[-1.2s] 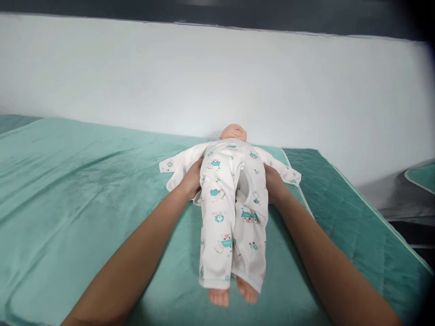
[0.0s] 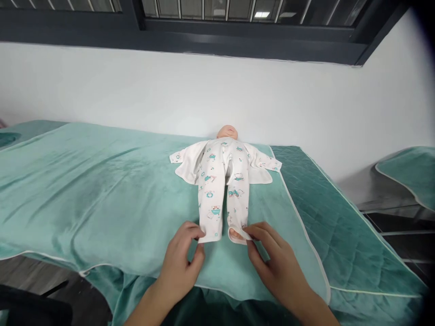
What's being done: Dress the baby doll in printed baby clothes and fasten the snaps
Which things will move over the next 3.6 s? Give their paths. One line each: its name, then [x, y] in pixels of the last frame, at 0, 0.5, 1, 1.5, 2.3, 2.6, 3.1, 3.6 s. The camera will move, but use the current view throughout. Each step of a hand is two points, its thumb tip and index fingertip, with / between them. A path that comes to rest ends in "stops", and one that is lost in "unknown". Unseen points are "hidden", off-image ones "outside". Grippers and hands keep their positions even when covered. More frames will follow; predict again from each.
white printed baby pants: [223, 188] [223, 190] [228, 185] [232, 188] [228, 195] stops
white printed baby shirt: [196, 160] [196, 160] [196, 160] [196, 160] [196, 165] [197, 162] [227, 163] [228, 174]
left hand: [198, 245]/[205, 241] [198, 185]/[202, 181] [213, 178]/[218, 175] [210, 183]/[213, 181] [184, 170]/[177, 169] [186, 150]/[184, 154] [216, 155]/[219, 157] [227, 136]/[226, 138]
right hand: [251, 246]/[243, 235] [248, 185]/[243, 181] [242, 178]/[237, 177] [256, 192]/[251, 194] [268, 178]/[272, 180] [268, 165]/[270, 169] [244, 159]/[242, 165] [233, 140]/[235, 144]

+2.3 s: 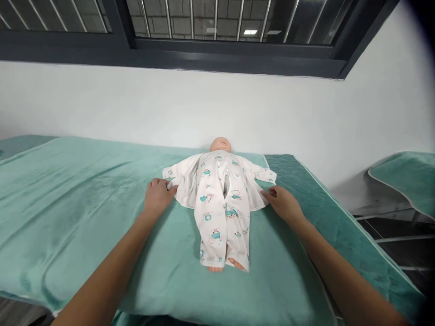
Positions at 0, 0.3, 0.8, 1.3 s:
white printed baby shirt: [190, 178] [190, 176] [221, 176] [223, 187]
left hand: [176, 186]/[170, 184] [177, 167]/[175, 170] [207, 172]/[210, 174] [220, 150]/[219, 152]
right hand: [263, 192]/[268, 194] [262, 178]/[265, 182] [236, 176]/[235, 182] [226, 153]/[228, 157]

